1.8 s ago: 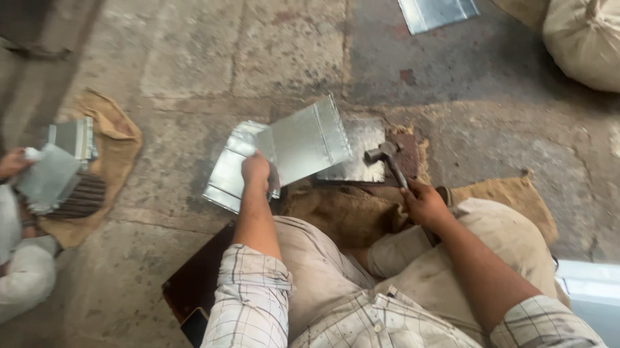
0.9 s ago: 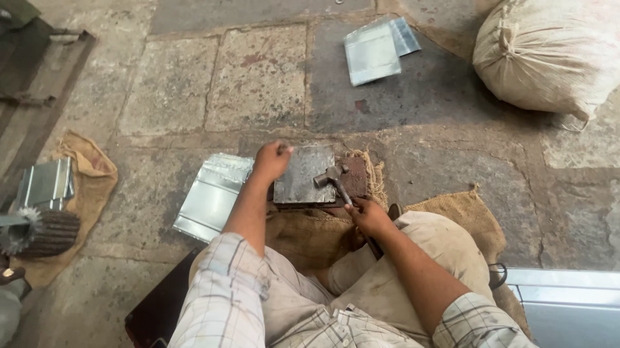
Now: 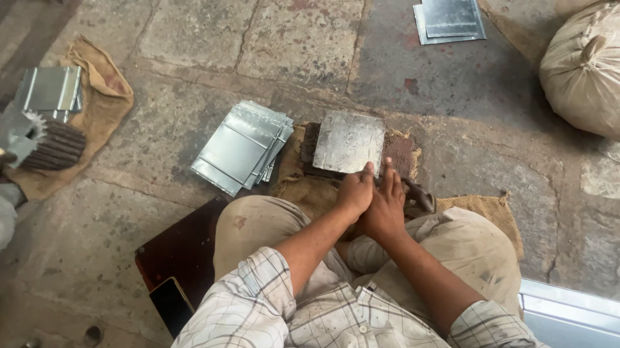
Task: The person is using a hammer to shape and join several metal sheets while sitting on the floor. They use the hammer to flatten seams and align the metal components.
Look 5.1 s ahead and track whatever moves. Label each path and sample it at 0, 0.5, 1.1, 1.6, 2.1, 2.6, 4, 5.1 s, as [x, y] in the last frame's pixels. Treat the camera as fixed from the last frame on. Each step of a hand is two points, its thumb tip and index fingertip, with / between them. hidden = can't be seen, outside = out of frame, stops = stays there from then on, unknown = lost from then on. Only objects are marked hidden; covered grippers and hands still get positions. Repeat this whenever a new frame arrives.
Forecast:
ball-peen hammer: [411, 190] [413, 186] [413, 186] [413, 186] [413, 186] [387, 209] [432, 192] [392, 190]
galvanized metal sheet: [235, 150] [235, 150] [235, 150] [235, 150] [235, 150] [235, 150] [234, 150] [309, 138]
left hand: [371, 168]/[371, 183] [376, 169]/[377, 179] [387, 172]/[384, 173] [385, 175]/[382, 179] [335, 134]/[358, 155] [340, 129]/[357, 147] [210, 162]/[207, 175] [270, 132]/[263, 139]
right hand: [359, 208]/[371, 170] [363, 204]/[378, 166] [367, 197]/[386, 164] [366, 197]/[385, 165] [381, 200]/[391, 161] [418, 185]/[415, 184] [436, 179]/[435, 178] [389, 180]/[385, 187]

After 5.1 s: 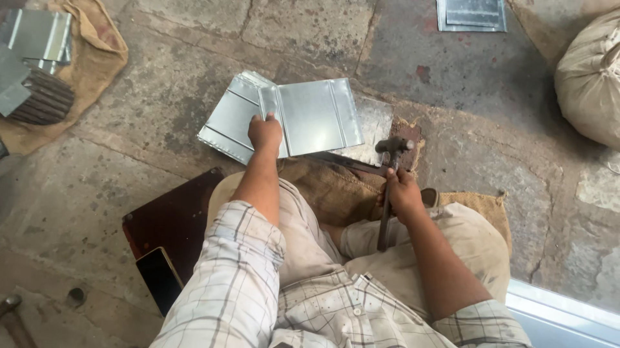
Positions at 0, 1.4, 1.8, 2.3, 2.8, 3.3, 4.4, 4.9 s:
ball-peen hammer: [391, 179] [399, 166] [383, 167] [385, 155] [389, 151] [397, 145] [397, 136] [414, 121]
galvanized metal sheet: [312, 117] [324, 119] [323, 122] [322, 124] [322, 129] [323, 132] [323, 138] [323, 138]
left hand: [272, 107]/[264, 114] [293, 105]/[277, 107] [293, 105]/[276, 107] [292, 105]/[277, 111] [293, 108]/[276, 111] [294, 109]/[276, 112] [297, 113]/[276, 114] [296, 114]/[275, 115]
right hand: [389, 169]/[384, 175] [402, 170]/[397, 183] [385, 163]/[388, 171] [392, 152]/[391, 160] [394, 151]/[391, 155] [400, 146]/[397, 155] [401, 132]/[395, 145] [420, 119]/[404, 134]

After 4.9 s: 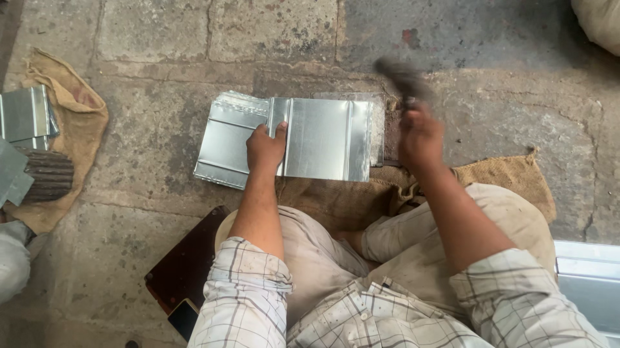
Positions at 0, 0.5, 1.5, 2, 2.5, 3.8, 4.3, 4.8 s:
ball-peen hammer: [409, 104] [394, 112] [610, 142] [431, 124] [395, 161] [404, 162] [563, 197] [520, 108]
galvanized metal sheet: [320, 139] [320, 138] [314, 112] [322, 110] [323, 111] [331, 119] [333, 120] [335, 123]
left hand: [284, 124]/[264, 128] [286, 123]/[267, 129] [280, 114]/[266, 125] [286, 111]/[271, 118] [286, 111]/[271, 118] [293, 115]/[274, 118] [295, 116]/[276, 120] [297, 115]/[282, 120]
right hand: [415, 100]/[403, 118] [397, 119]/[394, 125] outside [442, 131]/[431, 149] [394, 160]/[402, 167] [395, 175]/[394, 174] [601, 232]/[535, 201] [485, 143]/[481, 141]

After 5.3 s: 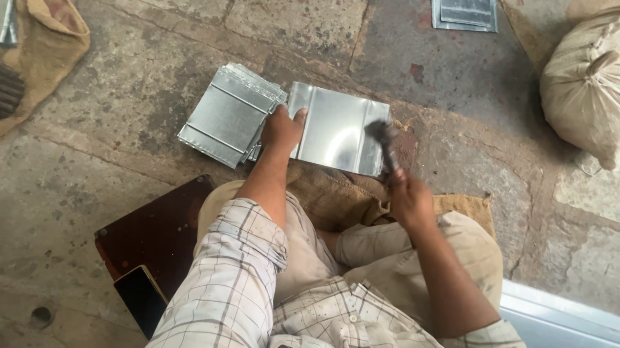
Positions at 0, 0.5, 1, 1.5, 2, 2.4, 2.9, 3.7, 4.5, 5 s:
ball-peen hammer: [392, 162] [382, 173] [551, 250] [552, 164] [404, 154] [564, 222] [523, 141] [569, 203] [451, 167] [563, 183]
right hand: [402, 174]/[394, 190] [387, 186]/[381, 191] [552, 252]/[505, 220] [538, 182]/[510, 175] [409, 165]/[401, 181] [606, 261]/[570, 217] [520, 154]/[492, 154] [588, 228]/[547, 189] [439, 162]/[426, 158] [554, 194]/[519, 163]

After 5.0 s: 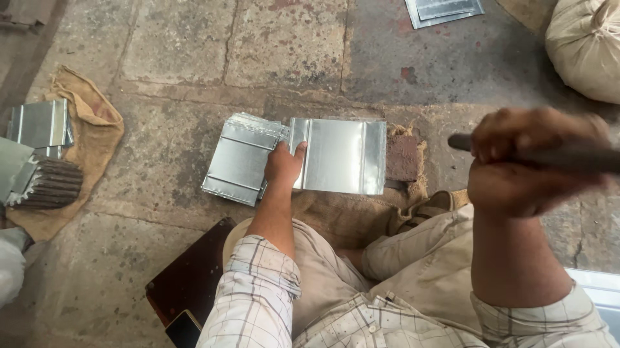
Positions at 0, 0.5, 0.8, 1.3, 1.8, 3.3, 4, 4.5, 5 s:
ball-peen hammer: [562, 157] [428, 97] [520, 180] [544, 97] [394, 116] [415, 193] [414, 190] [421, 191] [434, 170]
galvanized metal sheet: [337, 156] [337, 154] [337, 155] [338, 156] [335, 156] [356, 156] [346, 157] [346, 161] [333, 143]
left hand: [306, 144]/[287, 149] [306, 143]/[288, 147] [306, 144]/[288, 148] [307, 144]/[289, 148] [306, 145]/[288, 148] [320, 169]/[314, 179] [305, 158]/[294, 165] [302, 153]/[288, 143] [301, 138]/[293, 138]
right hand: [554, 170]/[510, 146] [448, 116]/[434, 129] [490, 165]/[459, 150] [516, 130]/[492, 120] [406, 133]/[406, 142] [404, 189]/[405, 197] [401, 189]/[404, 196] [411, 192]/[414, 199] [429, 190]/[434, 186]

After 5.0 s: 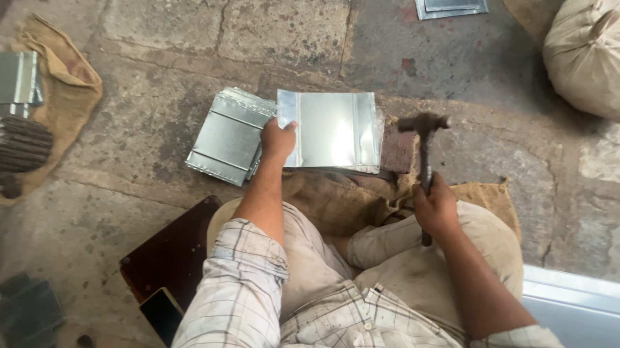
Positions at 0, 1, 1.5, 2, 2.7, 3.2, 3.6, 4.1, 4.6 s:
ball-peen hammer: [425, 164] [585, 196] [428, 148] [383, 171] [384, 166] [546, 213] [518, 109] [393, 149] [448, 156]
right hand: [418, 184]/[423, 180] [527, 179]/[519, 185] [432, 178]/[431, 177] [395, 192]/[398, 185] [393, 183]/[396, 182] [458, 168]/[455, 171] [470, 142]/[468, 151] [405, 172]/[406, 173] [427, 161]/[425, 160]

